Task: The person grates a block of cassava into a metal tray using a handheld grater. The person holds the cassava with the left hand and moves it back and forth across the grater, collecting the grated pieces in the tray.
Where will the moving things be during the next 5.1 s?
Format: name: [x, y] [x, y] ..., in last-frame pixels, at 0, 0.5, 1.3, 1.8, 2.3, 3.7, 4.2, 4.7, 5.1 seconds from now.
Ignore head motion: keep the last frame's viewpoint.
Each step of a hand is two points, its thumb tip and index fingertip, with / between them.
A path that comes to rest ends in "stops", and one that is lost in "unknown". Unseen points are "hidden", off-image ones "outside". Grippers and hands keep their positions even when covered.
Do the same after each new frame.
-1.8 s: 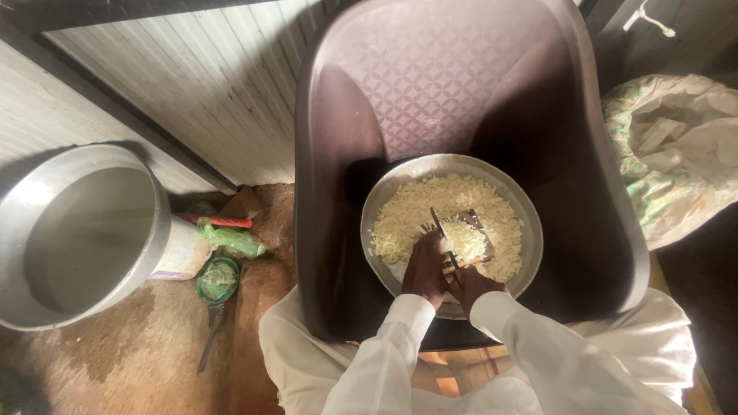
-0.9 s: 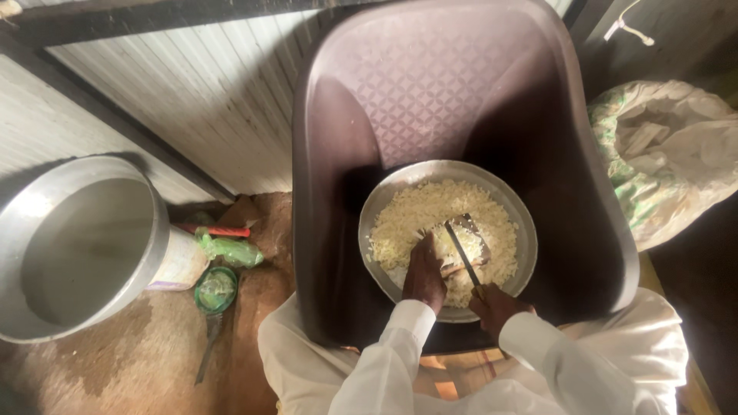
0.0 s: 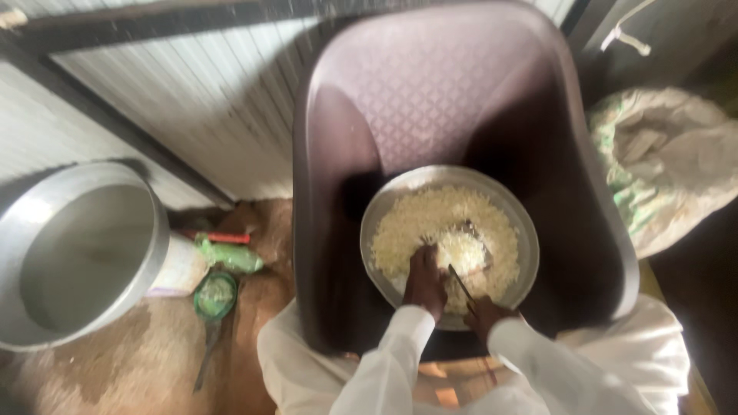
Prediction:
long dark-bladed knife: [464, 288] [480, 278] [461, 265] [453, 263] [451, 281] [451, 285] [458, 266] [448, 266] [440, 256]
left hand: [436, 272]/[435, 245] [441, 265]/[433, 230] [437, 266]/[439, 238] [431, 265]/[435, 238] [439, 263]/[434, 235] [435, 272]/[432, 240] stops
right hand: [466, 317]/[477, 307] [489, 323]/[494, 318] [469, 313]/[472, 313] [456, 307]/[466, 302] [451, 300]/[461, 293] [445, 307]/[454, 305] [467, 315]/[470, 312] [451, 310]/[459, 308] [444, 297]/[458, 296]

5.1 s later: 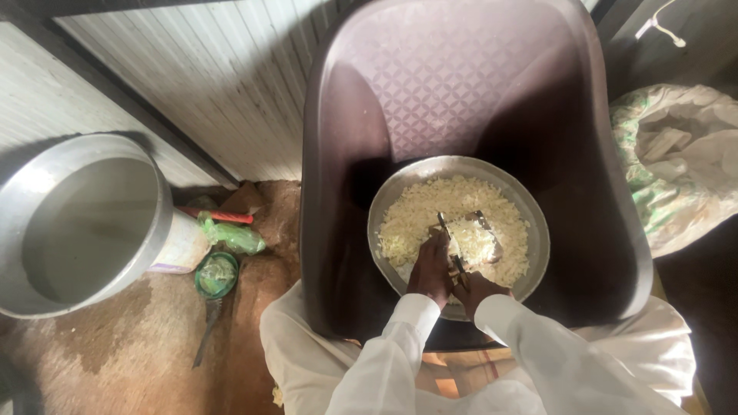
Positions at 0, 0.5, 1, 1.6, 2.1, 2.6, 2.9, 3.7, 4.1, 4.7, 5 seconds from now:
long dark-bladed knife: [452, 246] [470, 274] [483, 249] [470, 248] [468, 246] [469, 245] [466, 239] [480, 250] [470, 246] [466, 253] [478, 261]
left hand: [439, 255]/[442, 231] [437, 266]/[445, 231] [454, 248]/[459, 220] [455, 247]/[458, 226] [454, 248]/[457, 228] [453, 247]/[458, 230] [452, 250]/[459, 230] [453, 251]/[457, 230] [453, 249]/[454, 229] [455, 252]/[458, 234] [454, 250]/[460, 233]
right hand: [454, 287]/[468, 287] [472, 303]/[480, 306] [489, 294]/[492, 293] [473, 292]/[489, 286] [473, 291]/[490, 282] [472, 291]/[489, 286] [471, 284]/[486, 281] [483, 293]/[491, 297] [474, 291]/[484, 292] [469, 289]/[483, 283] [487, 302]/[497, 299]

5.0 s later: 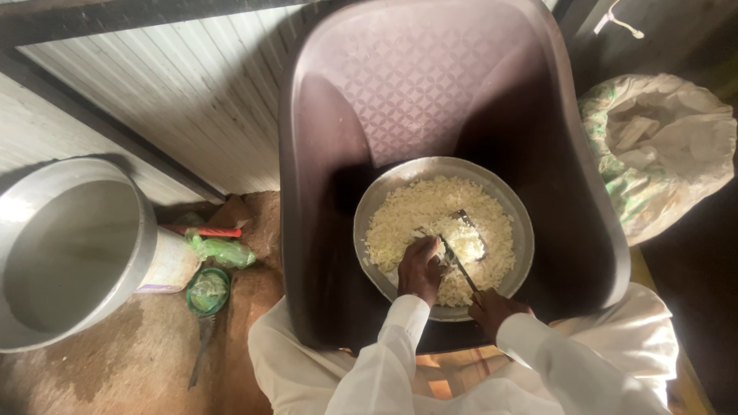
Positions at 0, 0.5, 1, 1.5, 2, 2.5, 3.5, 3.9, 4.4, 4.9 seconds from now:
long dark-bladed knife: [460, 266] [450, 256] [444, 254] [465, 260] [467, 262] [450, 255] [445, 257] [466, 265] [453, 257] [442, 254]
right hand: [470, 307]/[481, 303] [456, 301]/[465, 301] [452, 296]/[467, 288] [473, 304]/[485, 309] [476, 310]/[479, 312] [457, 303]/[463, 304] [449, 298]/[459, 292] [474, 308]/[481, 315] [455, 301]/[460, 303] [447, 295]/[455, 293]

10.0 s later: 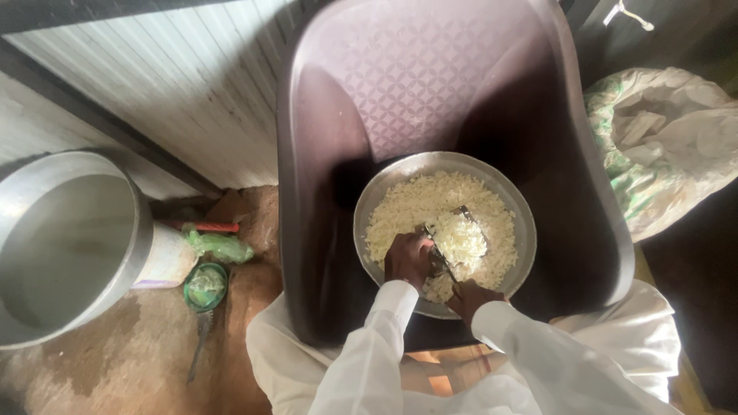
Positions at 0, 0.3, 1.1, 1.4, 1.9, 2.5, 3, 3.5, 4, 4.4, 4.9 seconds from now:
long dark-bladed knife: [442, 257] [458, 258] [451, 251] [448, 259] [455, 251] [447, 257] [458, 254] [449, 253] stops
right hand: [452, 298]/[462, 295] [468, 304]/[472, 303] [455, 292]/[459, 295] [456, 298]/[469, 296] [461, 293]/[464, 293] [457, 299]/[467, 299] [465, 301]/[471, 300] [454, 295]/[458, 301] [460, 298]/[466, 296] [454, 296]/[461, 300] [453, 297]/[467, 293]

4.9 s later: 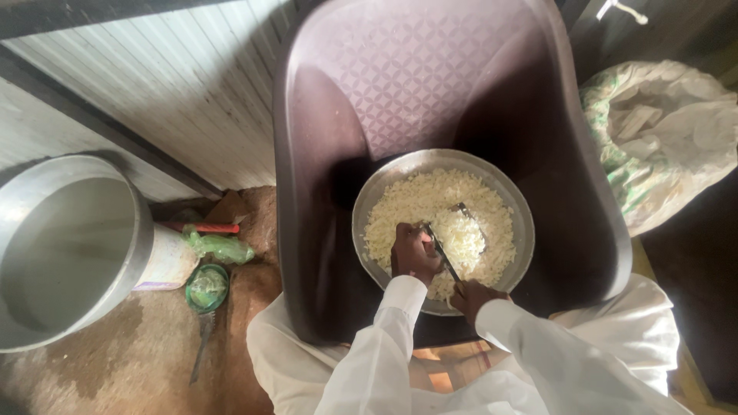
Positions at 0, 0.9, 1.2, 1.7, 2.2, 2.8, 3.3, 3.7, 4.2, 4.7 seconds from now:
long dark-bladed knife: [445, 255] [444, 251] [442, 251] [459, 265] [519, 263] [517, 266] [467, 245] [459, 246] [471, 245] [461, 256]
left hand: [429, 245]/[427, 243] [428, 243]/[427, 238] [425, 240]/[423, 237] [428, 239]/[429, 235] [492, 269]/[497, 215] [478, 225]/[479, 220] [456, 211]/[450, 202] [458, 204]/[442, 191] [455, 205]/[436, 185] [455, 204]/[431, 182]
right hand: [450, 294]/[464, 289] [449, 292]/[456, 294] [445, 294]/[456, 301] [477, 309]/[483, 309] [526, 317]/[525, 317] [521, 314]/[522, 322] [465, 281]/[466, 286] [455, 273]/[456, 284] [471, 279]/[474, 283] [458, 279]/[465, 273]

